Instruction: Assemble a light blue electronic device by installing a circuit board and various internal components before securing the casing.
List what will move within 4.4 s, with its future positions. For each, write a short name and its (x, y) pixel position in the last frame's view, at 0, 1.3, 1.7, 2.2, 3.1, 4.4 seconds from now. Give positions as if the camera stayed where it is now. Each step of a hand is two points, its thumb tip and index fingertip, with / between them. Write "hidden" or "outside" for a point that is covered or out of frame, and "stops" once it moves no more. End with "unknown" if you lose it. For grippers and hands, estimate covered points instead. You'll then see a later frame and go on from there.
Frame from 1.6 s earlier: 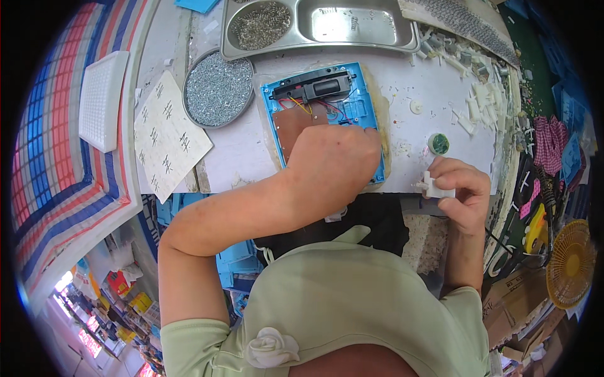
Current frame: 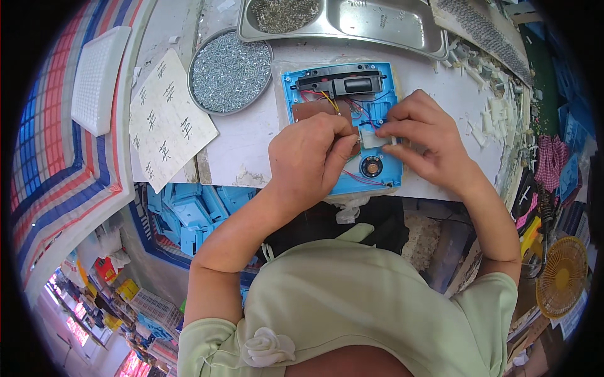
small metal DC motor: hidden (451, 134) (465, 153) (493, 150) (461, 155) (401, 198)
left hand: (351, 141)/(346, 134) (459, 148)/(454, 125) (462, 162)/(455, 139) (457, 30)/(446, 19) (389, 189)/(396, 179) (377, 199)/(380, 187)
right hand: (394, 151)/(387, 135) (456, 153)/(471, 135) (467, 160)/(466, 132) (494, 164)/(495, 152) (460, 172)/(460, 143) (392, 204)/(405, 190)

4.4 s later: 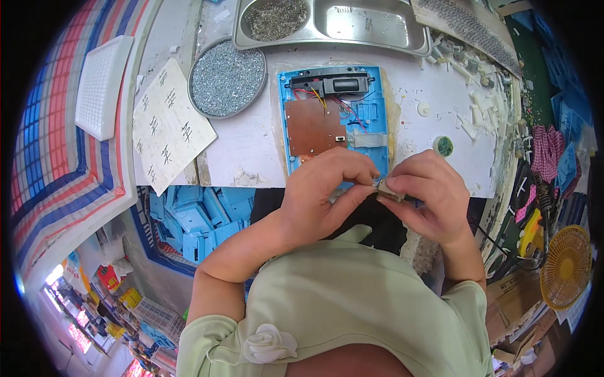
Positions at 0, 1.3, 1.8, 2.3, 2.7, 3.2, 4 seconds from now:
small metal DC motor: (390, 189) (377, 119) (375, 112) hidden hidden hidden hidden
left hand: (367, 193)/(368, 179) (300, 143)/(309, 130) (310, 154)/(318, 136) (296, 124)/(299, 113) (285, 114)/(289, 105) (264, 110)/(272, 101) (289, 101)/(287, 86)
right hand: (383, 196)/(391, 179) (380, 132)/(380, 108) (383, 123)/(381, 102) (332, 111)/(323, 101) (332, 109)/(333, 106) (328, 104)/(331, 102) (362, 109)/(360, 105)

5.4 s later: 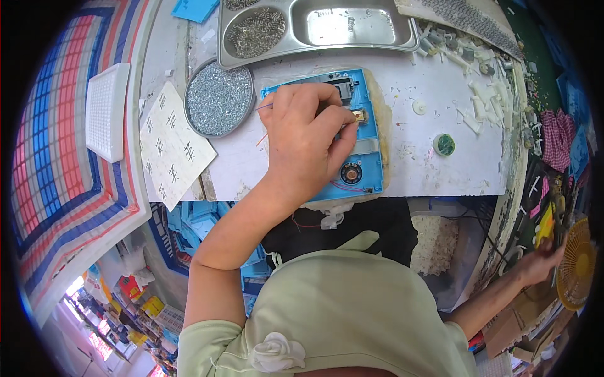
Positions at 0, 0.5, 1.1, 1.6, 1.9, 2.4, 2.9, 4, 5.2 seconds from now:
black-handled soldering iron: hidden (453, 182) (418, 171) (422, 172) (426, 171) (426, 162) (419, 162) (419, 168) (419, 137)
left hand: (345, 126)/(347, 119) (347, 128)/(348, 120) (345, 130)/(345, 125) (346, 130)/(348, 121) (343, 129)/(347, 119) (344, 121)/(345, 119) (342, 118)/(346, 118) (342, 121)/(347, 119) (290, 120)/(284, 114)
right hand: (559, 242)/(564, 232) (458, 200)/(464, 182) (418, 187)/(427, 170) (424, 187)/(431, 171) (427, 187)/(435, 170) (425, 176)/(435, 160) (414, 173)/(424, 158) (411, 180)/(422, 167) (413, 166)/(428, 137)

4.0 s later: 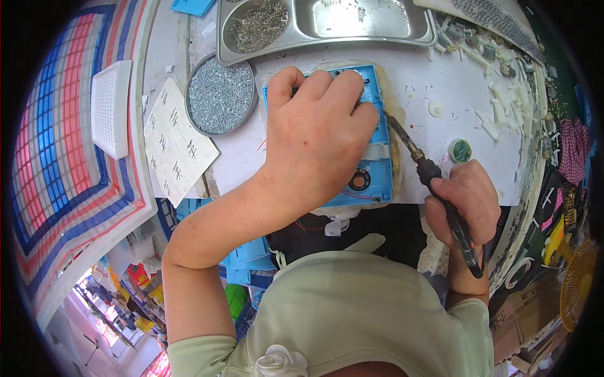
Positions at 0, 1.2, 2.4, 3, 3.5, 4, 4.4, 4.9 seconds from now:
black-handled soldering iron: (433, 179) (435, 148) (412, 100) (400, 164) (397, 163) (403, 164) (403, 162) (397, 156)
left hand: (351, 122)/(356, 120) (294, 121)/(287, 114) (325, 121)/(318, 116) (321, 117)/(314, 113) stops
right hand: (423, 191)/(436, 180) (427, 179)/(446, 149) (388, 140)/(404, 99) (394, 178)/(404, 162) (390, 176)/(394, 165) (396, 182)/(403, 167) (398, 177)/(403, 162) (391, 168)/(393, 153)

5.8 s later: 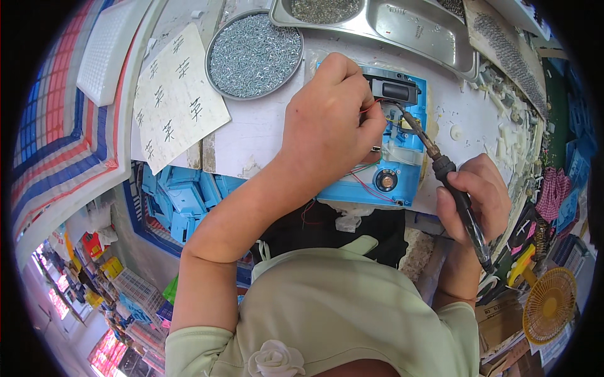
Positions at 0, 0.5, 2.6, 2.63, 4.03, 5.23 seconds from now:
black-handled soldering iron: (446, 173) (457, 176) (443, 213) (443, 212) (439, 221) (475, 225)
left hand: (368, 106)/(360, 104) (368, 109)/(360, 105) (366, 169)/(383, 160) (366, 169)/(384, 160) (370, 199)/(383, 192) (370, 189)/(387, 177)
right hand: (436, 185)/(453, 173) (447, 185)/(464, 173) (442, 223)/(449, 209) (441, 223)/(449, 208) (434, 229)/(443, 217) (475, 242)/(488, 228)

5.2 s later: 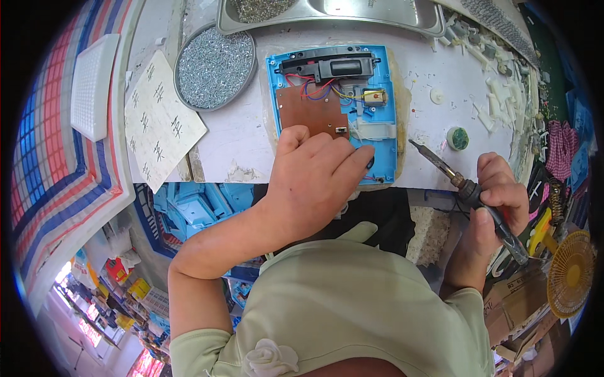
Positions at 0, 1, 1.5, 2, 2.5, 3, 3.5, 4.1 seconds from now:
black-handled soldering iron: (471, 194) (472, 186) (470, 185) (435, 189) (431, 189) (446, 189) (447, 190) (443, 193)
left hand: (353, 171)/(366, 156) (351, 154)/(365, 147) (344, 152)/(356, 145) (344, 150)/(353, 143) (346, 154)/(353, 144) (344, 151)/(352, 145) (343, 152)/(356, 147) (344, 154)/(357, 145)
right hand: (474, 214)/(488, 195) (475, 203)/(490, 186) (474, 204)/(486, 185) (436, 199)/(441, 185) (429, 197)/(434, 184) (446, 202)/(456, 187) (447, 204)/(457, 190) (443, 206)/(454, 192)

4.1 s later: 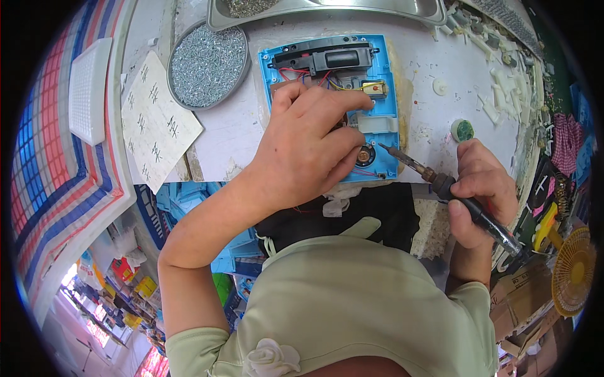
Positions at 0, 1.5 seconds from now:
left hand: (344, 149)/(357, 140) (352, 159)/(354, 149)
right hand: (448, 204)/(460, 189) (433, 195)/(440, 183)

